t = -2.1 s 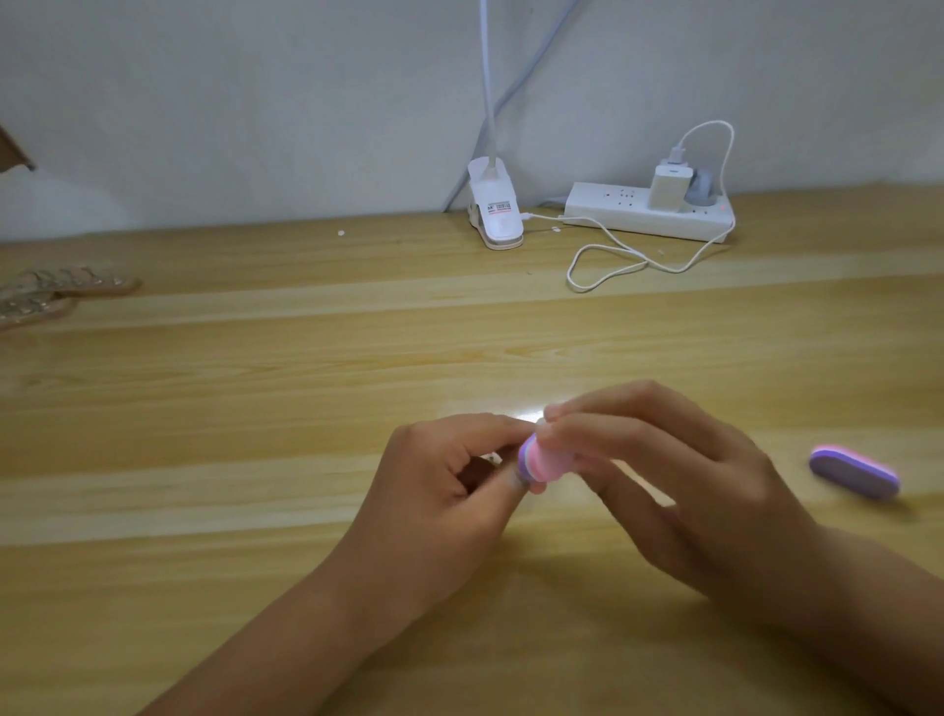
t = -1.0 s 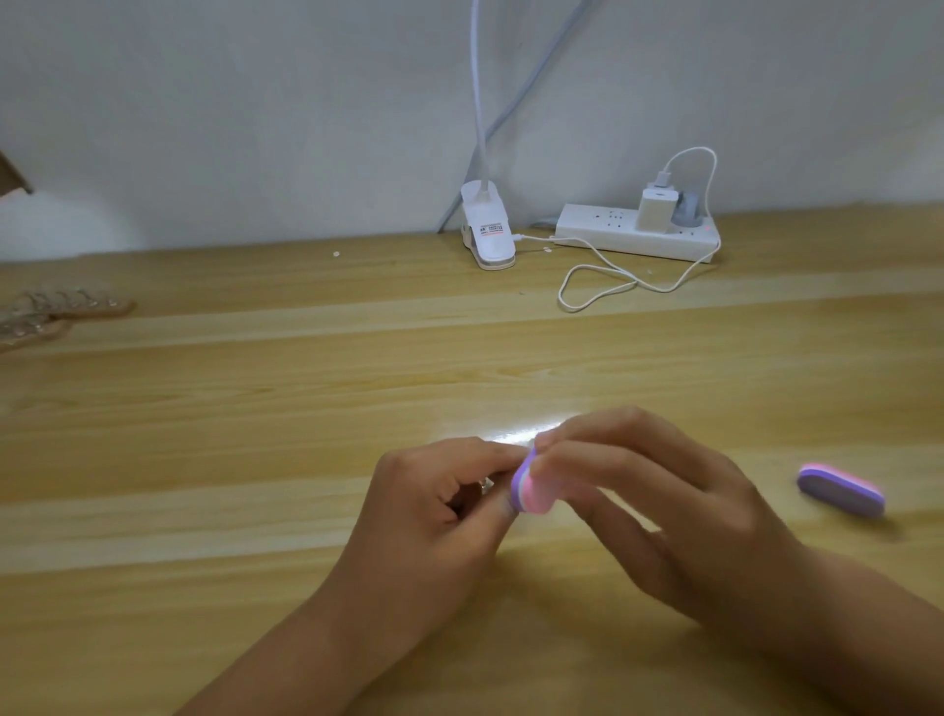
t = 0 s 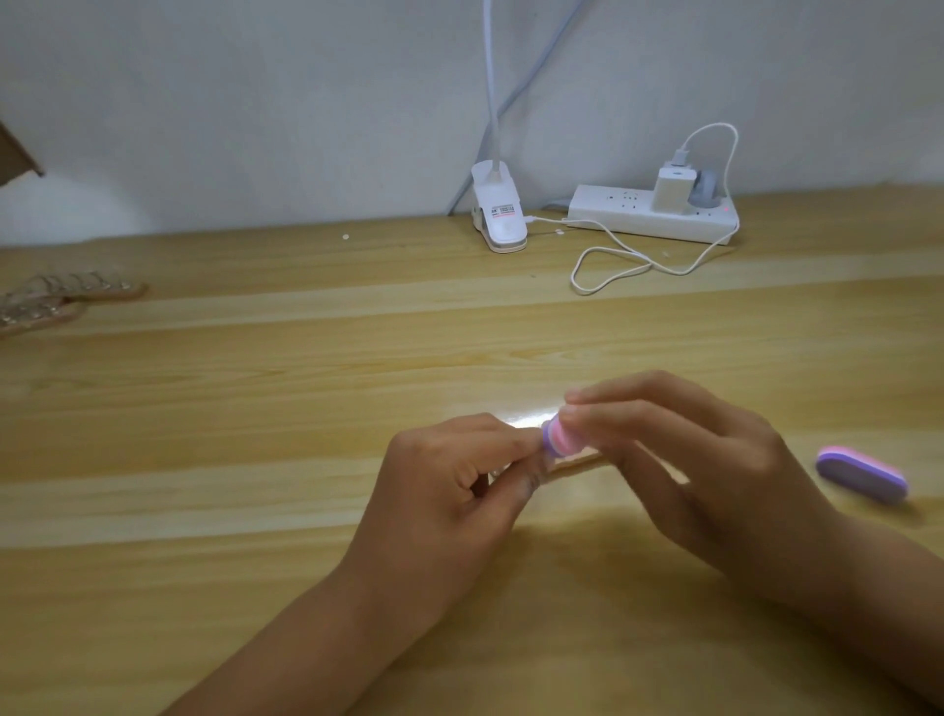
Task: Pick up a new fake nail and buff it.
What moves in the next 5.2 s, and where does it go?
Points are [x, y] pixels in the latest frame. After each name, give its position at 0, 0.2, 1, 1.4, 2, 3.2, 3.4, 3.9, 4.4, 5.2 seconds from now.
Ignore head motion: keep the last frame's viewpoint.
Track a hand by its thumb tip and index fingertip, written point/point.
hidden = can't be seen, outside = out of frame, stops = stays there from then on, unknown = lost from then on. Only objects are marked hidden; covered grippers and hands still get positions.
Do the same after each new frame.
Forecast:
pink and purple nail buffer: [563, 435] [539, 478] [572, 430] [542, 482] [556, 453] [548, 491] [584, 420] [552, 479] [572, 443] [566, 447]
clear fake nail on metal peg: [543, 456] [543, 454] [544, 442] hidden hidden [536, 449] [537, 437] [535, 450] [535, 444] hidden
left hand: [548, 453]/[564, 447] [544, 454]/[558, 460] [556, 445]/[578, 443] [558, 449]/[584, 470] [554, 446]/[569, 479] [550, 450]/[536, 507] [528, 432]/[512, 487] [535, 440]/[496, 484] [532, 438]/[501, 484] [555, 434]/[564, 489]
right hand: [608, 423]/[567, 421] [594, 454]/[546, 447] [604, 429]/[574, 408] [594, 456]/[547, 445] [595, 440]/[557, 423] [590, 465]/[556, 445] [612, 419]/[590, 393] [591, 449]/[558, 442] [603, 431]/[573, 408] [590, 435]/[567, 421]

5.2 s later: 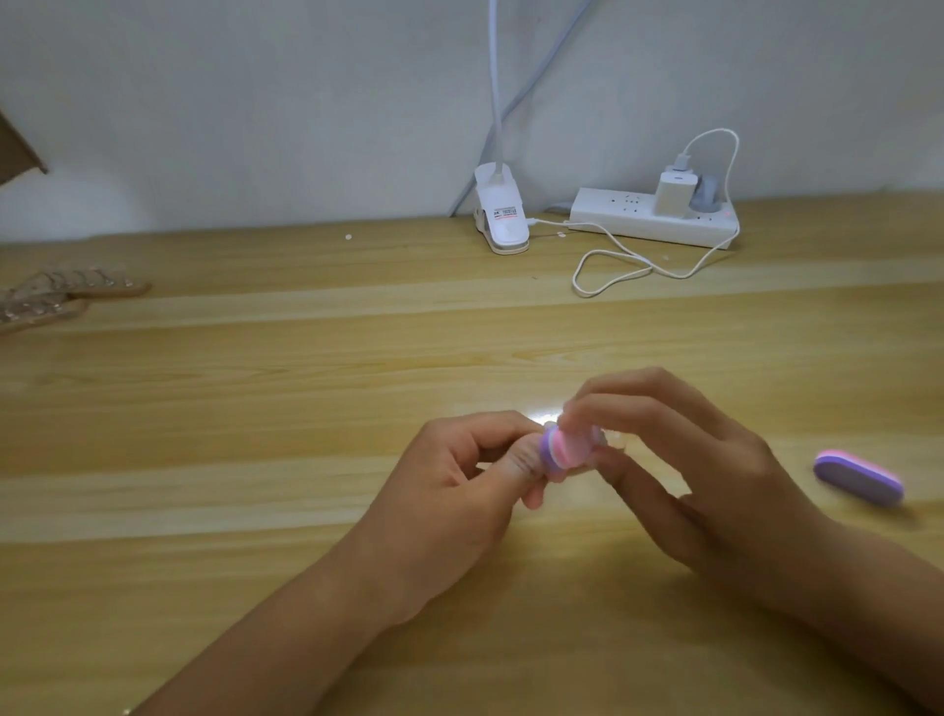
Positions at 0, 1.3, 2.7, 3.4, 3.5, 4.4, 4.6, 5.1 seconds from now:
pink and purple nail buffer: [568, 447] [672, 435] [672, 426] [707, 435] [698, 439] [566, 464] [556, 480] [556, 459]
clear fake nail on metal peg: hidden [564, 441] [495, 456] hidden hidden hidden hidden hidden
clear fake nail on metal peg: hidden [603, 430] [603, 430] [589, 440] [584, 448] hidden hidden hidden
left hand: [557, 434]/[566, 489] [571, 458]/[578, 455] [529, 467]/[526, 449] [587, 471]/[604, 468] [585, 466]/[591, 467] [574, 465]/[596, 453] [579, 467]/[595, 459] [565, 443]/[572, 432]
right hand: [591, 436]/[569, 422] [676, 427]/[641, 443] [598, 460]/[580, 417] [599, 484]/[566, 420] [593, 491]/[559, 399] [587, 451]/[553, 441] [583, 455]/[549, 445] [585, 445]/[551, 430]

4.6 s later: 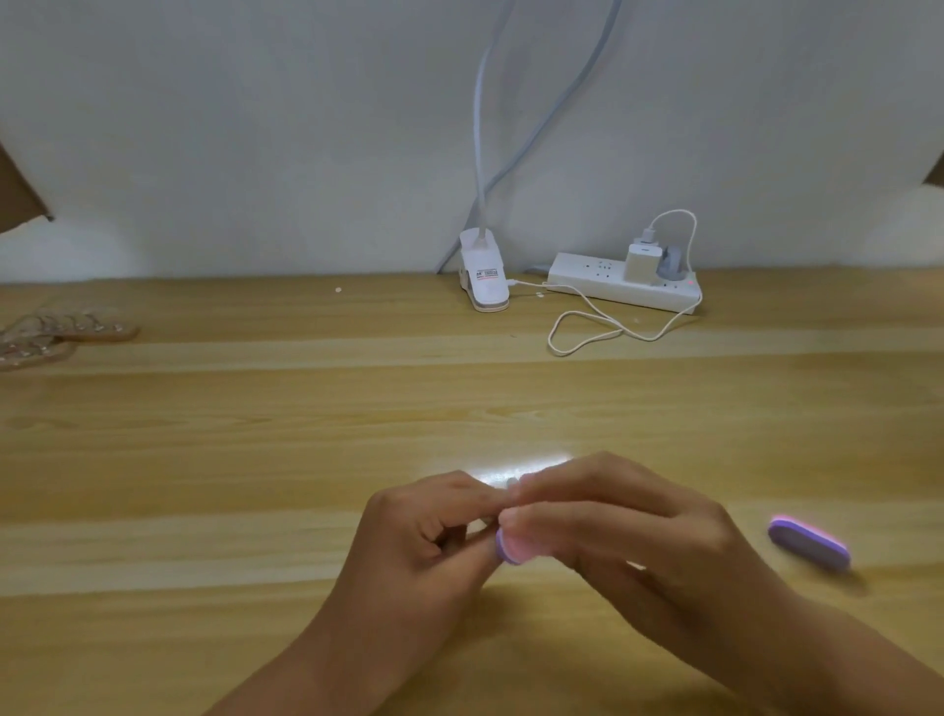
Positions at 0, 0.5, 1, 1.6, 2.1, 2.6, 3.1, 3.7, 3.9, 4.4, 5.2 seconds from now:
pink and purple nail buffer: [518, 542] [518, 520] [532, 491] [516, 496] [527, 481] [525, 485] [536, 486] [534, 492] [530, 491] [518, 502] [530, 508]
left hand: [538, 530]/[554, 522] [528, 504]/[535, 493] [514, 500]/[525, 494] [515, 477]/[531, 480] [513, 487]/[534, 488] [521, 504]/[531, 494] [515, 500]/[528, 494] [508, 496]/[528, 498] [512, 503]/[531, 504] [520, 508]/[535, 497] [503, 497]/[525, 492]
right hand: [544, 517]/[512, 506] [547, 506]/[514, 491] [561, 486]/[532, 460] [543, 485]/[522, 457] [546, 480]/[527, 448] [555, 482]/[520, 460] [561, 473]/[532, 459] [558, 486]/[535, 466] [558, 485]/[532, 466] [560, 495]/[524, 475] [558, 503]/[531, 488]

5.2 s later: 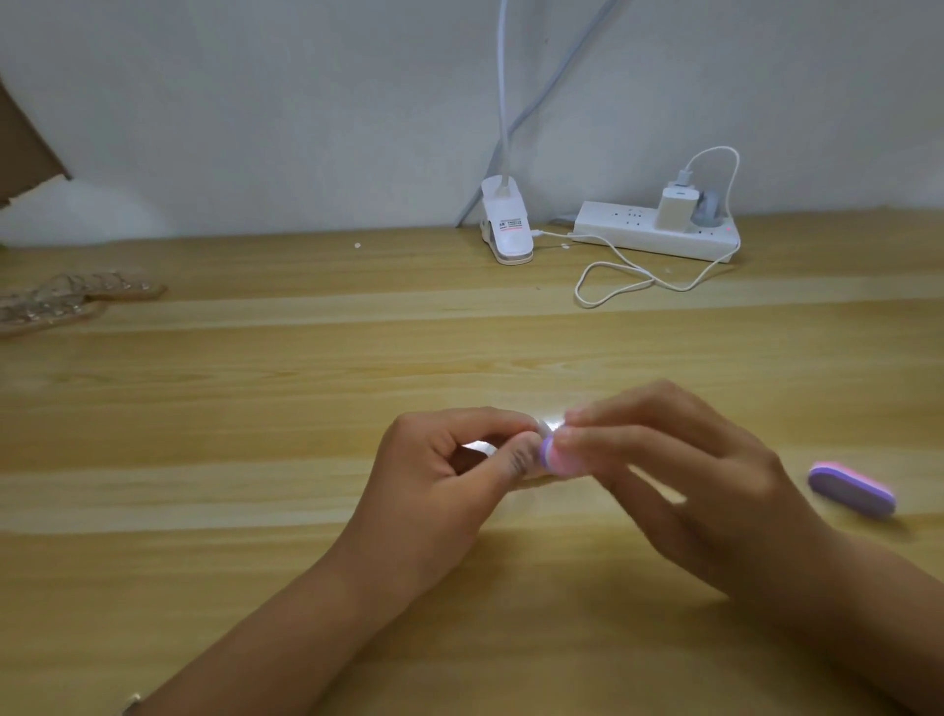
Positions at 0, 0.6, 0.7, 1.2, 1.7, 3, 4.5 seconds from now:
pink and purple nail buffer: [563, 453] [577, 437] [574, 437] [560, 461] [593, 409] [549, 478] [578, 447]
clear fake nail on metal peg: [541, 428] [543, 430] [542, 427] [544, 436] [547, 434] [535, 449] [543, 451]
left hand: [538, 441]/[559, 436] [541, 441]/[555, 453] [539, 436]/[554, 455] [552, 445]/[580, 481] [542, 434]/[559, 479] [557, 446]/[549, 489] [549, 455]/[539, 492]
right hand: [592, 448]/[565, 433] [595, 436]/[577, 423] [600, 432]/[577, 417] [584, 452]/[561, 430] [611, 414]/[591, 396] [585, 454]/[553, 434] [602, 447]/[575, 420]

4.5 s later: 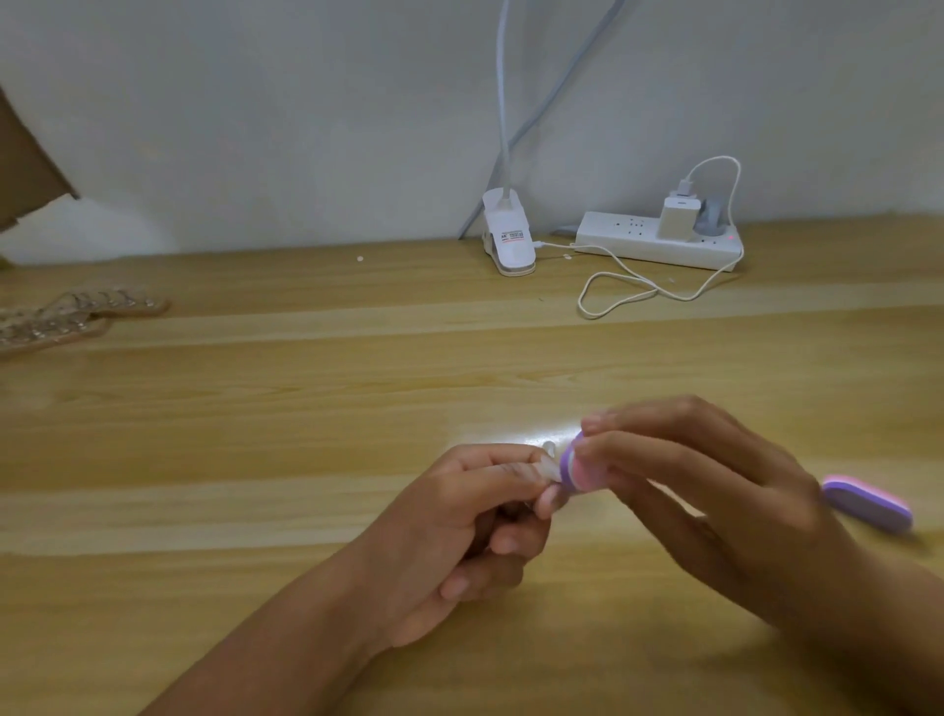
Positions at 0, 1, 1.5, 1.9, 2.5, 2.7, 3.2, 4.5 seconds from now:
pink and purple nail buffer: [584, 464] [546, 513] [553, 494] [565, 460] [570, 451] [573, 453] [560, 477] [550, 480]
left hand: [556, 473]/[546, 512] [554, 466]/[546, 510] [548, 468]/[545, 509] [551, 455]/[547, 510] [559, 454]/[559, 508] [567, 458]/[563, 519] [567, 465]/[574, 517] [566, 458]/[581, 491]
right hand: [609, 463]/[581, 436] [591, 484]/[551, 470] [592, 477]/[559, 458] [604, 450]/[565, 429] [599, 447]/[569, 419] [603, 449]/[572, 423] [598, 456]/[561, 443] [588, 456]/[556, 441]

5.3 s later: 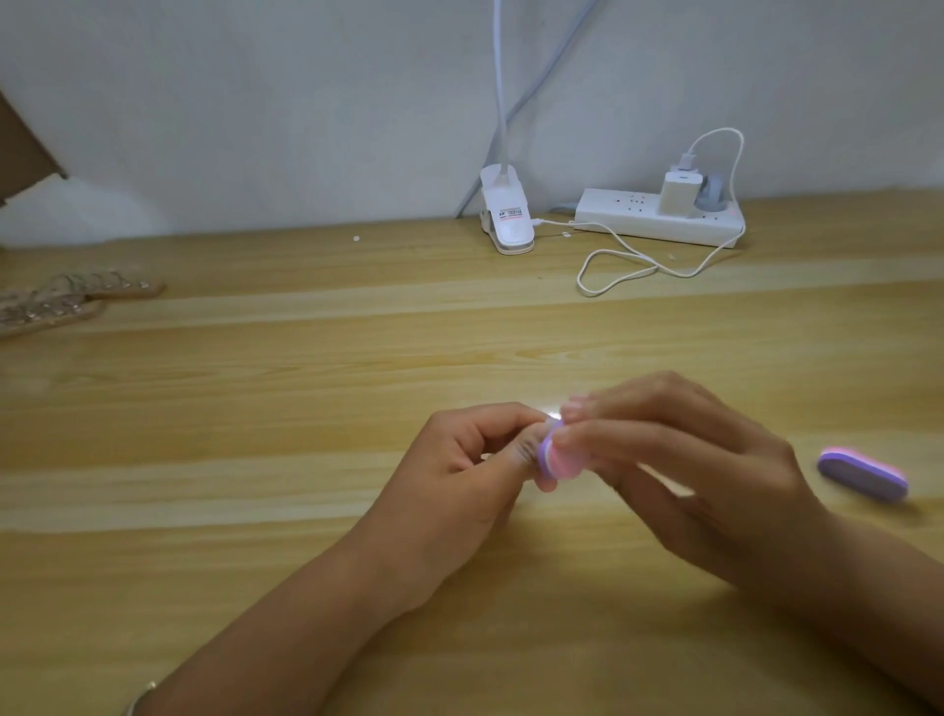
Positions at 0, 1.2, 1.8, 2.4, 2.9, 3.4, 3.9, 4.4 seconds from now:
pink and purple nail buffer: [561, 452] [567, 451] [567, 450] [556, 458] [541, 479] [566, 437] [569, 438] [549, 472]
left hand: [557, 420]/[575, 466] [556, 440]/[549, 483] [560, 430]/[555, 482] [549, 447]/[553, 483] [555, 442]/[559, 484] [573, 439]/[581, 486] [577, 443]/[592, 431] [567, 453]/[585, 435]
right hand: [595, 433]/[565, 424] [594, 438]/[567, 426] [600, 434]/[567, 419] [595, 441]/[560, 430] [581, 449]/[546, 440] [594, 425]/[565, 405] [597, 428]/[567, 410] [587, 453]/[553, 438]

